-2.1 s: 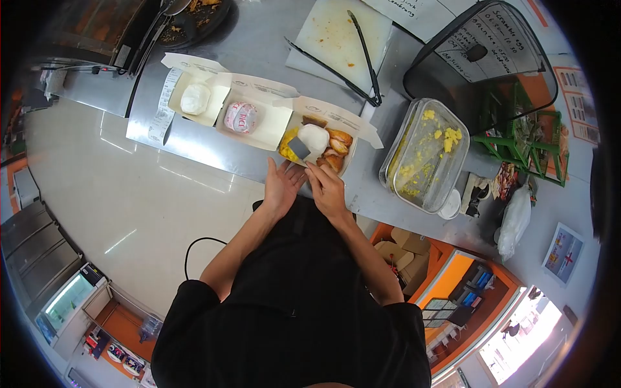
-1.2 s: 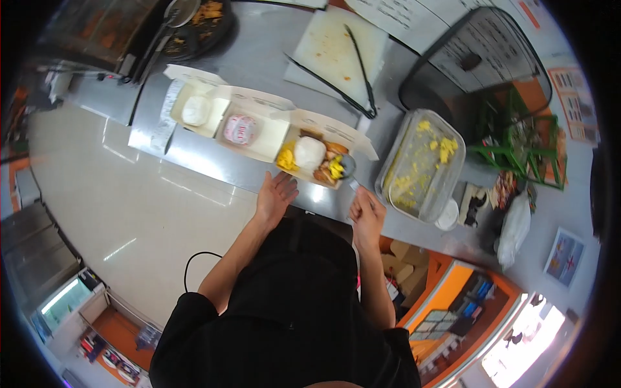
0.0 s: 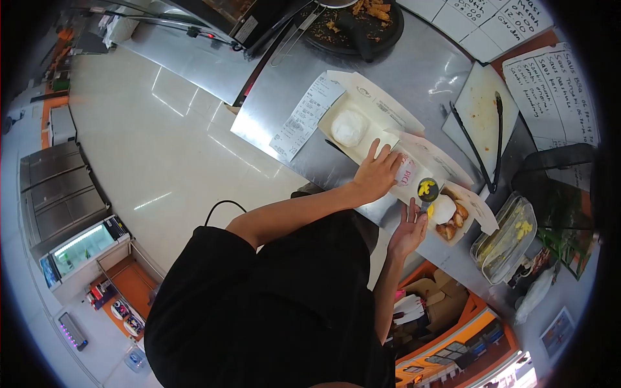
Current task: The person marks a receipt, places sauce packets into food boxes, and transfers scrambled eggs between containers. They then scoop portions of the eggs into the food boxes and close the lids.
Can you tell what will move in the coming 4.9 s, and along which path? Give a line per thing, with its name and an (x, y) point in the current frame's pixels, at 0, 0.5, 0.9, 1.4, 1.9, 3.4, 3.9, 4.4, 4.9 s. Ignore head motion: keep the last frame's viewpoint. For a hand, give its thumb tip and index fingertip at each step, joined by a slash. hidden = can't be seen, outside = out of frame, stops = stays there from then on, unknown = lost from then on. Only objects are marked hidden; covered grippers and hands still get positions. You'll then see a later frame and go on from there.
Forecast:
gray measuring scoop: (428, 190) (424, 191) (431, 200) (504, 289) (514, 283) (510, 284) (510, 285) (514, 290) (526, 308)
clear scrambled egg container: (506, 239) (506, 239) (506, 239) (506, 239) (506, 239) (508, 243) (510, 245) (514, 247) (539, 248)
left hand: (395, 181)/(400, 156) (398, 183)/(403, 156) (365, 195)/(378, 184) (355, 180)/(365, 173) (441, 279)/(459, 271) (499, 247)/(494, 235) (501, 249)/(496, 232) (503, 248)/(500, 234) (527, 243)/(527, 229)
right hand: (426, 217)/(419, 208) (423, 219)/(417, 209) (432, 233)/(427, 225) (486, 303)/(485, 298) (495, 288)/(500, 286) (494, 279)/(495, 277) (496, 280)/(493, 281) (497, 282)/(500, 280) (518, 293)/(525, 287)

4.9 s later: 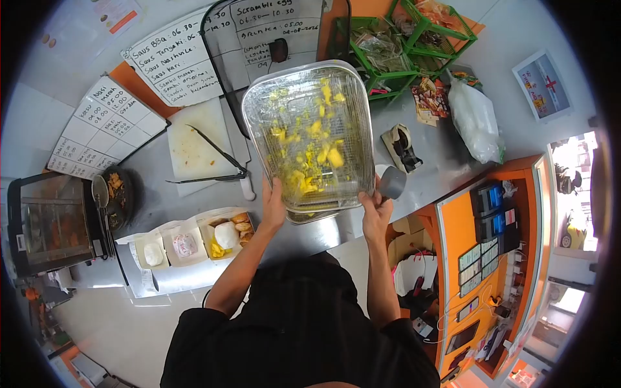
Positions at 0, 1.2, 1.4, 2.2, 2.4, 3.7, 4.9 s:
gray measuring scoop: (392, 183) (352, 209) (353, 210) (376, 222) (322, 198) (309, 168) (309, 168)
clear scrambled egg container: (310, 138) (308, 163) (308, 164) (311, 170) (311, 170) (295, 123) (295, 123)
black mesh food cover: (277, 50) (277, 50) (277, 50) (277, 50) (277, 50) (282, 55) (313, 135)
left hand: (276, 165)/(277, 152) (281, 181)/(280, 174) (282, 183)/(280, 175) (284, 191)/(277, 181) (284, 190)/(278, 181) outside (333, 197)/(338, 188)
right hand: (361, 190)/(372, 169) (333, 222)/(345, 219) (336, 219)/(345, 219) (353, 234)/(358, 229) (330, 223)/(337, 214) (343, 239)/(344, 221) (325, 171)/(322, 168)

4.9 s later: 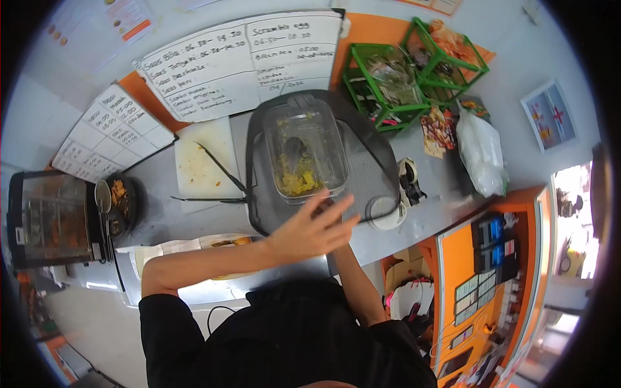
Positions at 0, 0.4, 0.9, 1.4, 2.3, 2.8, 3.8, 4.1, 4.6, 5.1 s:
black mesh food cover: (320, 163) (317, 172) (313, 168) (308, 162) stops
left hand: (338, 236)/(344, 228) (332, 254)/(345, 245) (283, 305)/(288, 301) (169, 319)/(170, 313) (192, 320)/(207, 327) (201, 319)/(203, 313) (246, 284)/(241, 278) (271, 285)/(266, 280) (263, 286)/(258, 282) (244, 280)/(236, 277)
right hand: (330, 202)/(327, 198) (381, 231)/(359, 225) (366, 228)/(358, 222) (337, 232)/(353, 229) (273, 337)/(283, 334) (271, 339)/(277, 338) (371, 278)/(369, 278) (387, 276)/(384, 277) (407, 226)/(403, 228) (451, 75)/(454, 71)

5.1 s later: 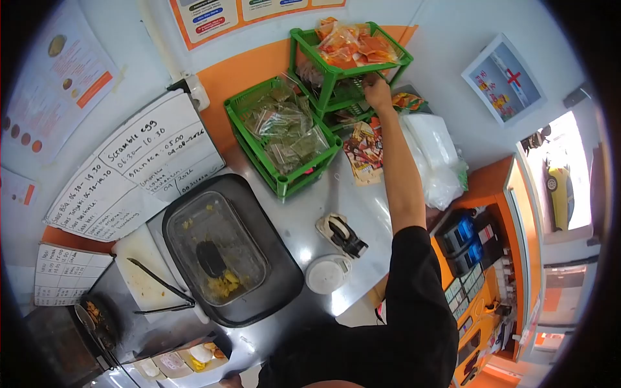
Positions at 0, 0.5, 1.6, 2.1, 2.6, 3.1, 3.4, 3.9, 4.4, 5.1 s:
dark brown sauce packet: hidden hidden (238, 342) outside (137, 362) stops
reddish brown sauce packet: hidden hidden (247, 331) (163, 369) (170, 359) (168, 349) (162, 354) stops
green sauce packet: hidden hidden hidden hidden hidden hidden hidden hidden (302, 118) (260, 185)
left hand: (226, 359)/(219, 357) (220, 338)/(217, 343) (209, 382)/(180, 366) outside (135, 368)/(130, 363) (151, 371)/(129, 363) (148, 371)/(126, 367) outside outside (206, 376)/(185, 357)
right hand: (364, 82)/(367, 75) (359, 60)/(372, 52) (243, 336)/(235, 327) (152, 381)/(148, 378) (164, 370)/(158, 362) (172, 369)/(164, 351) (175, 379)/(168, 366) (246, 192)/(259, 172) (303, 123)/(309, 108) (265, 183)/(256, 174)

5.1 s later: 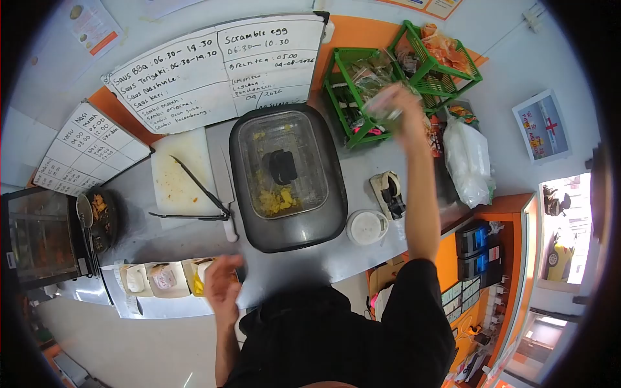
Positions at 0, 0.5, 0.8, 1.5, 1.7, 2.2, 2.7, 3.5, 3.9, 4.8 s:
green sauce packet: (384, 103) (245, 252) (235, 268) (175, 326) (152, 321) (119, 282) (121, 275) (125, 271) stops
green sauce packet: hidden hidden (392, 89) (392, 86) (385, 80) (327, 151) (189, 272) (186, 275) stops
green sauce packet: hidden hidden hidden hidden hidden (330, 144) (184, 274) (159, 279) (143, 278) (146, 277)
left hand: (240, 283)/(221, 256) (250, 250)/(245, 235) (222, 261)/(230, 251) (157, 325)/(163, 315) (138, 323)/(140, 313) (114, 279)/(113, 275) (122, 278)/(117, 273) (122, 275)/(120, 271) (129, 291)/(122, 285) (175, 294)/(158, 284)
right hand: (388, 103)/(381, 96) (413, 90)/(424, 89) (405, 85)/(403, 89) (394, 95)/(399, 96) (392, 95)/(397, 97) (341, 159)/(342, 154) (183, 279)/(186, 277) (162, 283)/(158, 280) (148, 285)/(144, 284) (154, 281)/(148, 280)

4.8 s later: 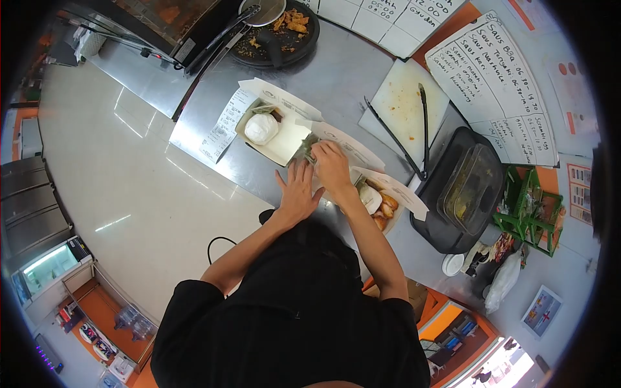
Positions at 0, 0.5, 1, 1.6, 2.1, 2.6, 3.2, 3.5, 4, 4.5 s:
black pen: (252, 147) (252, 147) (252, 147) (252, 147) (244, 147) (211, 146) (218, 140) (219, 138) (219, 141) (214, 126)
left hand: (321, 190)/(310, 164) (320, 193)/(318, 175) (254, 180)/(255, 172) (220, 165)/(217, 152) (214, 149)/(215, 122) (209, 151)/(222, 118) (208, 151)/(222, 117) (208, 151)/(222, 116) (208, 151)/(222, 113) (204, 145)/(220, 111)
right hand: (316, 160)/(314, 153) (307, 159)/(307, 151) (324, 208)/(326, 205) (284, 210)/(285, 200) (254, 166)/(254, 155) (222, 158)/(225, 143) (226, 135)/(230, 134) (227, 135)/(231, 133) (227, 135)/(232, 134) (222, 123)/(226, 120)

